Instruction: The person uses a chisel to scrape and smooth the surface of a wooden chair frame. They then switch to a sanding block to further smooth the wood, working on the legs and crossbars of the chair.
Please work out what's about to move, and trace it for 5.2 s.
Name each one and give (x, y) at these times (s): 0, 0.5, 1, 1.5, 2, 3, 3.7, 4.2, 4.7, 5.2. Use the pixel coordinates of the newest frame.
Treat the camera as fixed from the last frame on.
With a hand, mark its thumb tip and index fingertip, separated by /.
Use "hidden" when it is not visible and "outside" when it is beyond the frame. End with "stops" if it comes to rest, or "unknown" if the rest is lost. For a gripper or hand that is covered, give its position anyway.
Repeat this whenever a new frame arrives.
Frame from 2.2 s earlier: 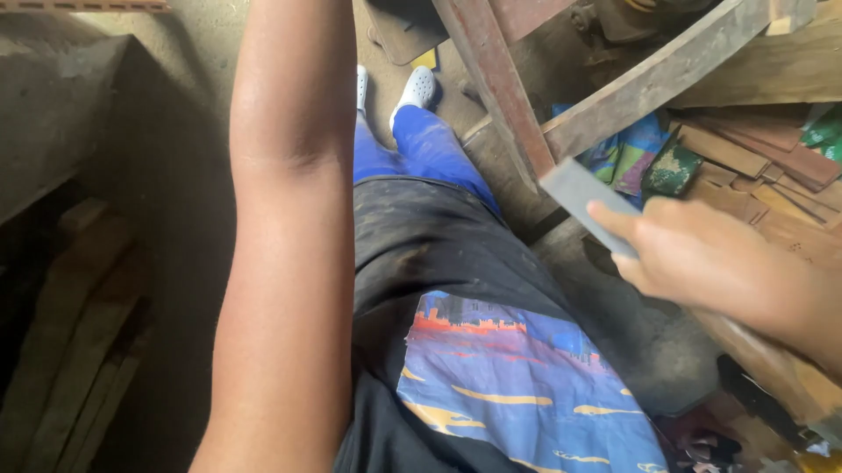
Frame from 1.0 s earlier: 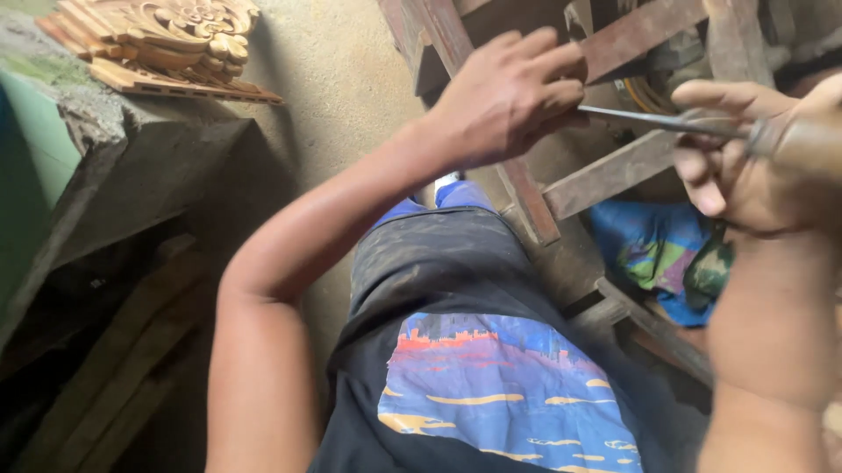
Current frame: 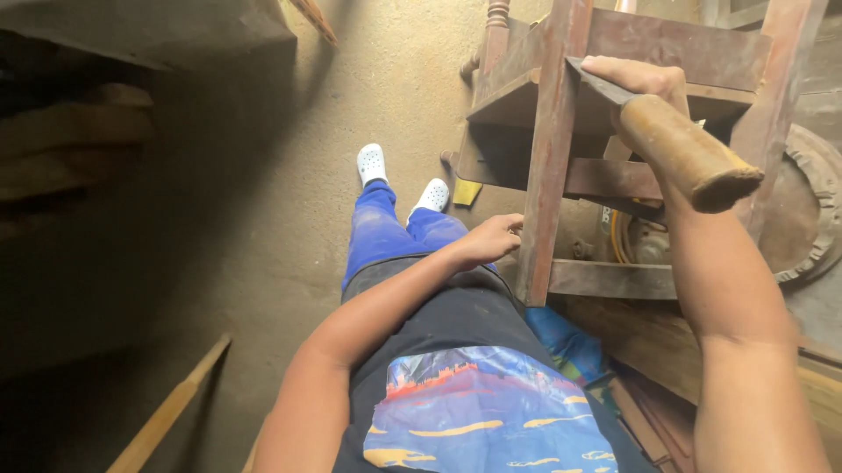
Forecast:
wide chisel with wooden handle: (645, 118) (646, 162) (632, 312) (664, 151) (649, 267) (664, 87) (664, 100) (673, 75) (659, 165) (652, 321)
left hand: (515, 243)/(540, 236) (517, 241)/(541, 235) (524, 242)/(548, 233) (521, 244)/(545, 231) (515, 239)/(544, 236) (510, 241)/(540, 230) (529, 217)/(540, 222) (531, 212)/(539, 220) (535, 211)/(536, 224) (529, 210)/(538, 216)
right hand: (608, 79)/(584, 68) (580, 128)/(570, 125) (562, 275)/(556, 247) (607, 115)/(592, 102) (593, 229)/(581, 199) (602, 45)/(596, 39) (603, 73)/(590, 56) (601, 39)/(597, 38) (602, 151)/(584, 115) (592, 282)/(578, 260)

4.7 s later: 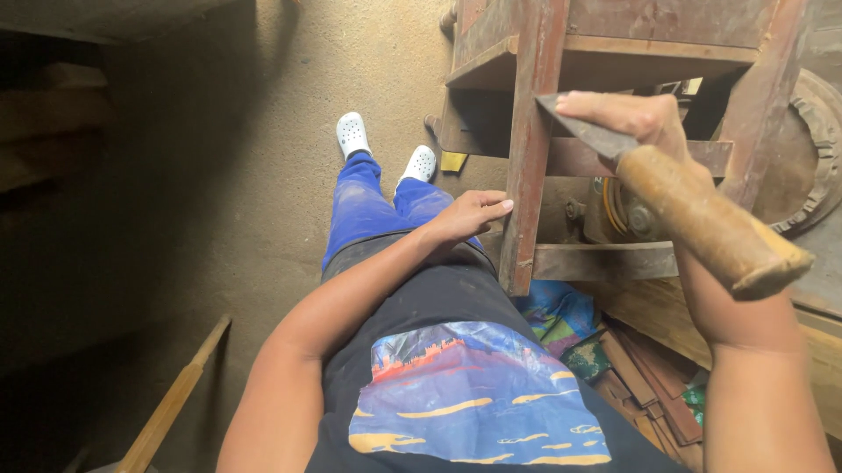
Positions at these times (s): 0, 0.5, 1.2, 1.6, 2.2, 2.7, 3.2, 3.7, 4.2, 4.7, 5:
wide chisel with wooden handle: (642, 168) (632, 331) (720, 308) (731, 335) (616, 311) (612, 364) (617, 429) (619, 324) (613, 370) (606, 423) (628, 335)
left hand: (514, 203)/(515, 216) (509, 198)/(519, 204) (557, 221)/(528, 217) (523, 282)/(504, 257) (513, 318)/(505, 284) stops
right hand: (579, 152)/(560, 108) (571, 289)/(556, 265) (625, 238)/(625, 221) (627, 267)/(627, 267) (561, 282)/(554, 236) (554, 317)/(546, 289) (568, 380)/(549, 351) (570, 279)/(560, 253) (567, 312)/(554, 291) (557, 365)/(541, 344) (582, 291)/(566, 259)

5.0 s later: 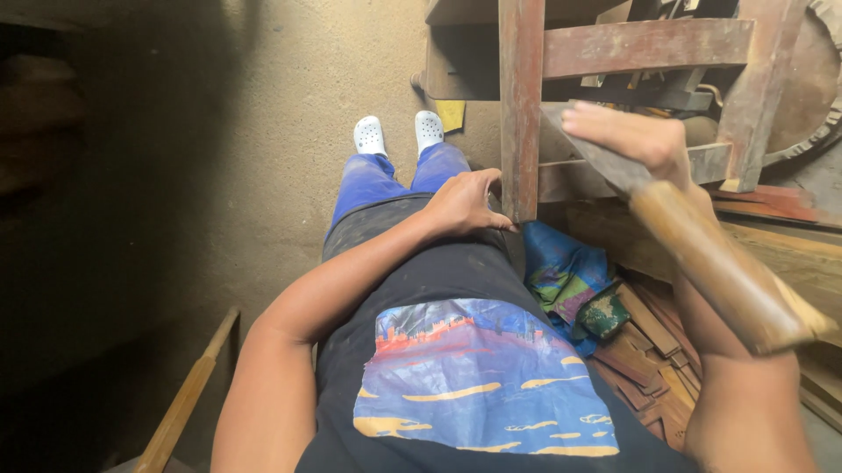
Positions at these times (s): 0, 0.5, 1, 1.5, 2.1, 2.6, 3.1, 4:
wide chisel with wooden handle: (654, 204) (656, 239) (648, 245) (643, 254) (636, 211) (640, 200) (634, 206) (654, 322)
right hand: (593, 160)/(570, 130) (583, 196)/(564, 166) (583, 197)/(562, 176) (582, 208)/(558, 187) (565, 166)/(548, 141) (571, 161)/(555, 133) (568, 168)/(555, 141) (583, 268)/(563, 247)

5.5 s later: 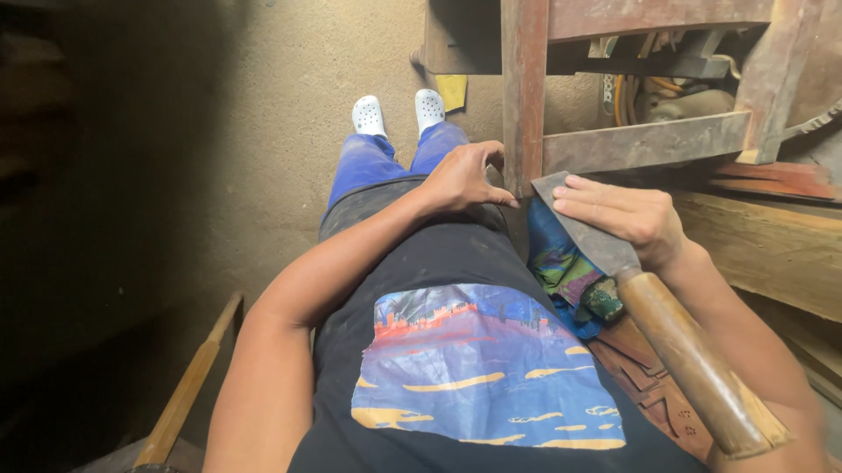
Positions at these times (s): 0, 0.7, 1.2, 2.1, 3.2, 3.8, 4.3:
wide chisel with wooden handle: (642, 293) (633, 314) (624, 295) (628, 293) (651, 226) (662, 223) (665, 251)
right hand: (573, 230)/(559, 207) (571, 257)/(553, 238) (558, 232)/(547, 211) (565, 234)/(551, 211) (589, 169)/(570, 144) (594, 174)/(573, 149) (594, 197)/(573, 176)

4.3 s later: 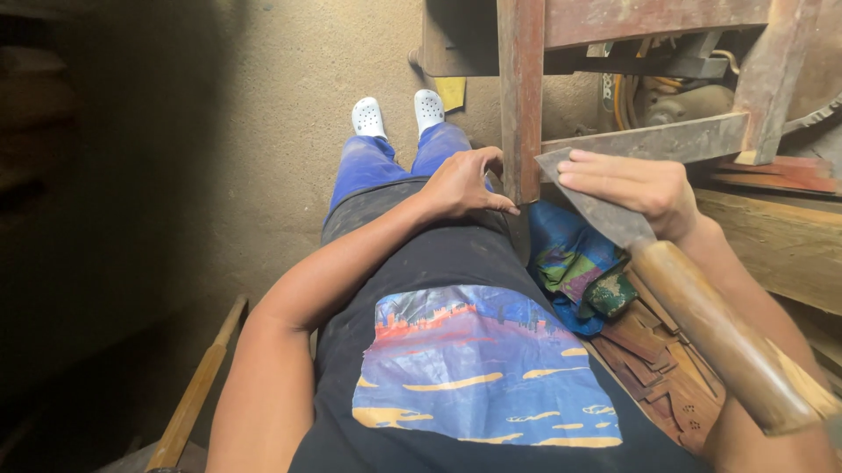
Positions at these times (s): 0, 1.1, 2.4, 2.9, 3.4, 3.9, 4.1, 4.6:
wide chisel with wooden handle: (657, 261) (762, 319) outside outside outside outside outside outside
left hand: (516, 213)/(499, 179) (495, 176)/(496, 148) outside unknown
right hand: (587, 208)/(566, 187) (635, 251)/(624, 232) outside outside outside outside outside outside

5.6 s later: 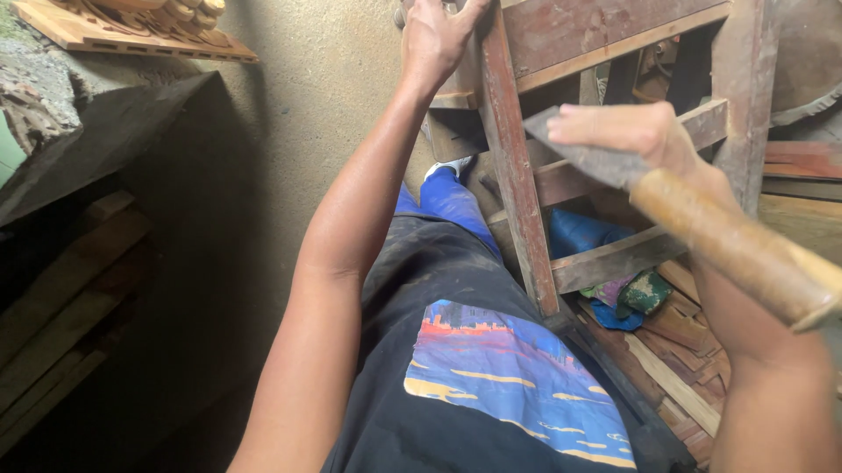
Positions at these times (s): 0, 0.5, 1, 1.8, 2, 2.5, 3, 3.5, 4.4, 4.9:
wide chisel with wooden handle: (655, 192) (656, 283) (658, 181) (597, 136) (611, 164) (615, 183) (607, 135) (621, 209) (628, 258) (768, 240)
left hand: outside outside/(458, 0) (527, 191)/(473, 116) (519, 201)/(478, 124) (519, 199)/(479, 122) (520, 201)/(484, 128) (523, 202)/(487, 135) (523, 203)/(487, 140) (503, 207)/(479, 145) outside
right hand: (580, 177)/(553, 141) (600, 262)/(568, 233) (573, 133)/(555, 107) (525, 112)/(509, 85) (536, 131)/(518, 111) (534, 148)/(519, 128) (538, 116)/(516, 89) (545, 181)/(530, 155) (567, 223)/(547, 204) (631, 141)/(630, 131)

